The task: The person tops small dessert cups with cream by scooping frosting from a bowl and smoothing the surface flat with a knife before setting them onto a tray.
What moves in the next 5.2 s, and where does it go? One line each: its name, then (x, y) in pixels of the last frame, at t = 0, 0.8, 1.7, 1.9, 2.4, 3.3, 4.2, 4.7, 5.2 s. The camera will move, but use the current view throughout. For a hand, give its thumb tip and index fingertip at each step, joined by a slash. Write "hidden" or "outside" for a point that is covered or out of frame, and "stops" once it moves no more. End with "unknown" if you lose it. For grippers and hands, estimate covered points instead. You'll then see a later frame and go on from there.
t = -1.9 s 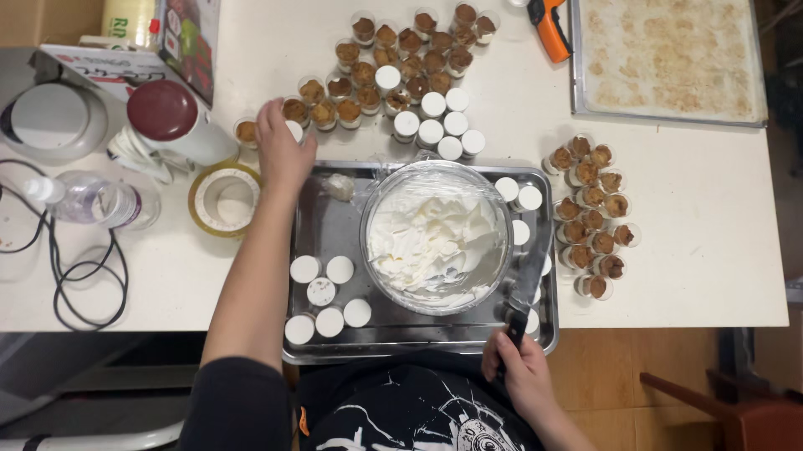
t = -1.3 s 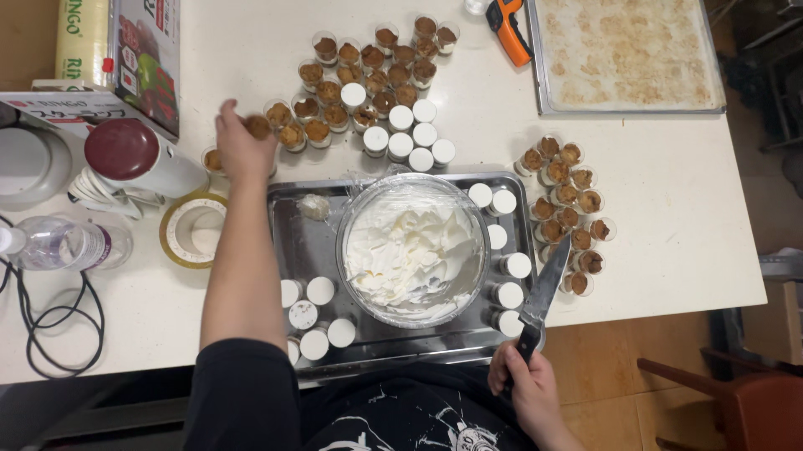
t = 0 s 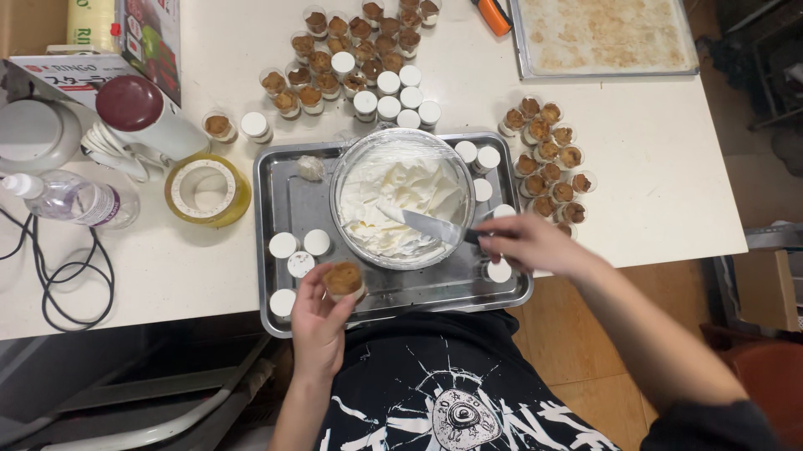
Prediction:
black-handled knife: (452, 233) (508, 251) (458, 231) (479, 212) (456, 264) (481, 291) (481, 286) (489, 292) (484, 286)
small clear dessert cup: (344, 282) (384, 249) (360, 261) (394, 246) (408, 244) (407, 257) (404, 256) (407, 258) (388, 247)
left hand: (349, 296)/(331, 264) (396, 270)/(377, 232) (325, 252)/(362, 241) (359, 230)/(400, 234) (382, 219)/(425, 232) (373, 229)/(416, 243) (360, 242)/(401, 235) (364, 244)/(401, 237) (355, 236)/(401, 236)
right hand: (488, 246)/(473, 238) (536, 277)/(529, 251) (495, 248)/(477, 238) (513, 269)/(506, 243) (484, 310)/(489, 289) (543, 328)/(529, 304) (527, 332)/(514, 304) (546, 338)/(528, 309) (531, 332)/(521, 306)

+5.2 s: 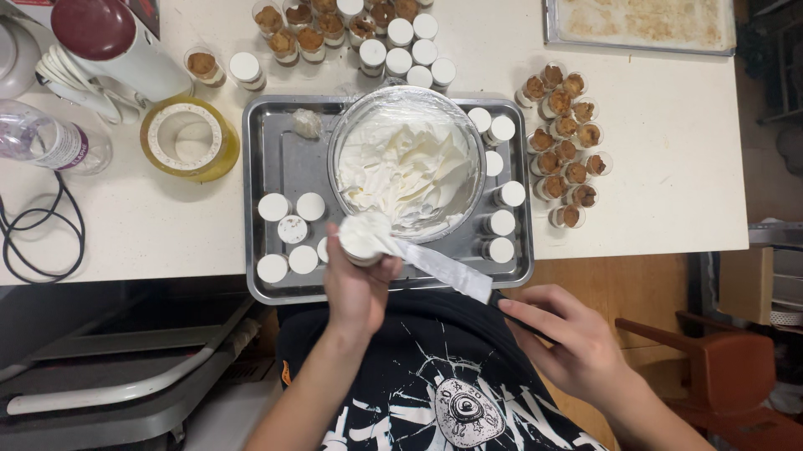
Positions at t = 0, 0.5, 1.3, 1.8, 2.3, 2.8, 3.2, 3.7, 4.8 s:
black-handled knife: (464, 279) (451, 296) (450, 270) (449, 277) (450, 287) (434, 277) (459, 295) (475, 278) (460, 288)
small clear dessert cup: (364, 239) (377, 247) (380, 244) (382, 245) (380, 244) (401, 273) (377, 279) (386, 258) (395, 277)
left hand: (328, 229)/(378, 227) (339, 228)/(388, 233) (332, 228)/(374, 220) (336, 228)/(374, 223) (345, 225)/(380, 230) (393, 238)/(418, 279) (381, 246)/(401, 280) (353, 226)/(385, 242) (376, 241)/(399, 256)
right hand: (513, 326)/(503, 301) (514, 328)/(487, 306) (496, 321)/(483, 286) (485, 325)/(480, 289) (497, 334)/(476, 302) (479, 304)/(473, 287) (508, 320)/(498, 306) (505, 319)/(500, 288) (499, 328)/(495, 302)

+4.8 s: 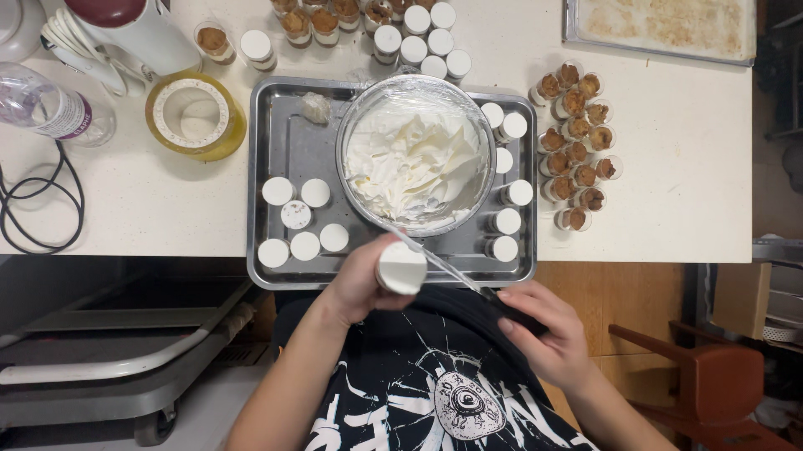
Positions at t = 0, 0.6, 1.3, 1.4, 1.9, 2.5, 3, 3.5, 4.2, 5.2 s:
black-handled knife: (467, 282) (495, 292) (443, 260) (444, 259) (466, 268) (438, 301) (437, 268) (454, 256) (438, 267) (446, 270)
small clear dessert cup: (400, 268) (368, 282) (391, 236) (386, 235) (391, 257) (388, 249) (382, 239) (365, 228) (374, 228) (381, 218)
left hand: (383, 231)/(406, 247) (387, 247)/(398, 287) (346, 223)/(384, 218) (342, 224)/(378, 217) (363, 212)/(400, 240) (358, 212)/(392, 236) (368, 225)/(391, 222) (319, 218)/(361, 208) (332, 223)/(362, 210) (343, 223)/(369, 203)
right hand: (504, 324)/(501, 298) (541, 316)/(535, 303) (480, 318)/(466, 283) (482, 317)/(465, 284) (499, 313)/(496, 283) (485, 342)/(473, 313) (476, 316)/(470, 291) (491, 312)/(483, 275) (474, 317)/(466, 280) (482, 316)/(478, 292)

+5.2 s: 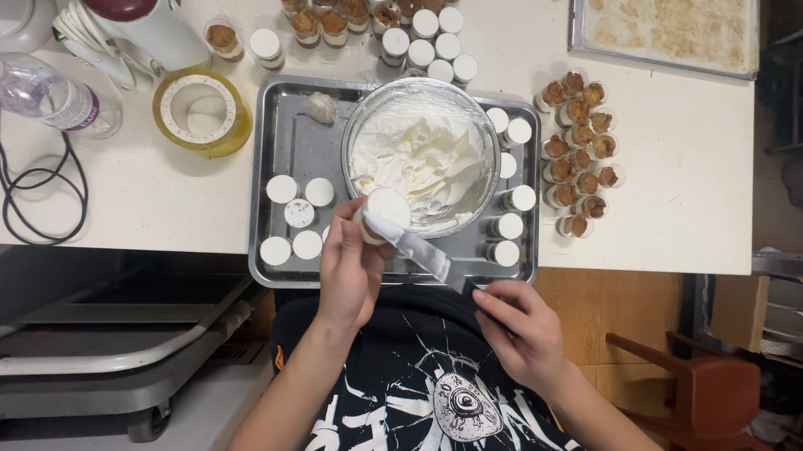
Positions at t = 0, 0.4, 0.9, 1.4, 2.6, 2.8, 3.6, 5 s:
black-handled knife: (447, 269) (462, 255) (432, 299) (459, 257) (501, 251) (485, 266) (402, 261) (417, 267)
small clear dessert cup: (383, 215) (383, 218) (395, 223) (394, 220) (272, 236) (267, 226) (341, 253) (360, 238)
left hand: (345, 220)/(370, 201) (347, 226)/(362, 202) (369, 234)/(372, 207) (361, 223)/(379, 200) (286, 245)/(254, 216) (280, 238)/(251, 210) (303, 246)/(335, 226) (329, 246)/(339, 217)
right hand: (482, 316)/(478, 292) (493, 309)/(489, 277) (480, 344)/(470, 310) (502, 310)/(485, 278) (501, 301)/(510, 279) (489, 304)/(496, 280) (447, 309)/(431, 275) (457, 315)/(441, 282)

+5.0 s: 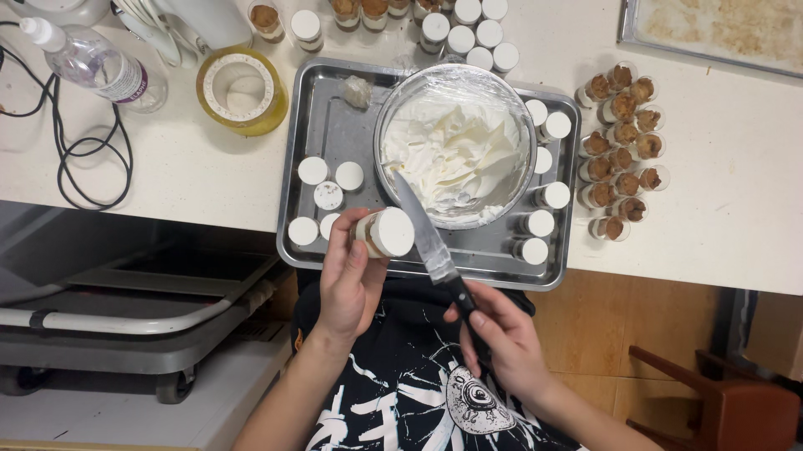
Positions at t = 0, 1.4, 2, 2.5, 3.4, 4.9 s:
black-handled knife: (440, 266) (435, 279) (446, 275) (441, 284) (459, 258) (507, 234)
small clear dessert cup: (386, 233) (370, 256) (372, 263) (385, 271) (316, 238) (293, 204)
left hand: (356, 239)/(366, 211) (323, 236)/(374, 231) (335, 232)/(379, 244) (358, 235)/(386, 253) (344, 261)/(333, 219) (259, 218)/(237, 177)
right hand: (479, 316)/(464, 282) (482, 326)/(461, 291) (489, 319)/(476, 283) (488, 317)/(475, 290) (499, 298)/(480, 270) (519, 274)/(524, 251)

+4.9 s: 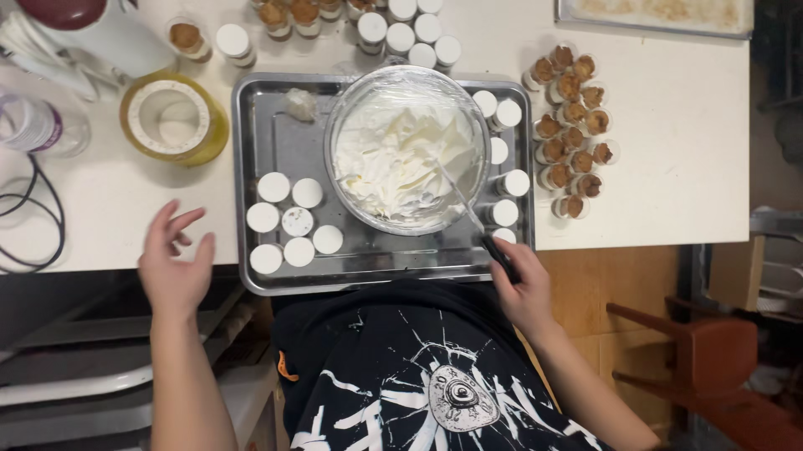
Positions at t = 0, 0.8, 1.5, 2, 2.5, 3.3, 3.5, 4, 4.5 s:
black-handled knife: (477, 222) (483, 232) (481, 223) (494, 194) (464, 143) (447, 209) (462, 206) (449, 243) (465, 257)
small clear dessert cup: (275, 18) (275, 18) (266, 14) (281, 64) (328, 252) (326, 241) (332, 223) (397, 233) (382, 230)
left hand: (221, 242)/(188, 202) (299, 150)/(280, 121) (276, 33)/outside (288, 92)/(226, 45) (324, 266)/(318, 229) (362, 253)/(332, 214) (362, 239)/(330, 200) (425, 253)/(399, 203) (414, 254)/(386, 199)
right hand: (493, 260)/(496, 237) (495, 274)/(500, 253) (494, 268)/(500, 246) (514, 239)/(512, 213) (484, 166)/(478, 147) (497, 234)/(478, 218) (510, 238)/(493, 221) (479, 291)/(484, 270) (506, 304)/(507, 284)

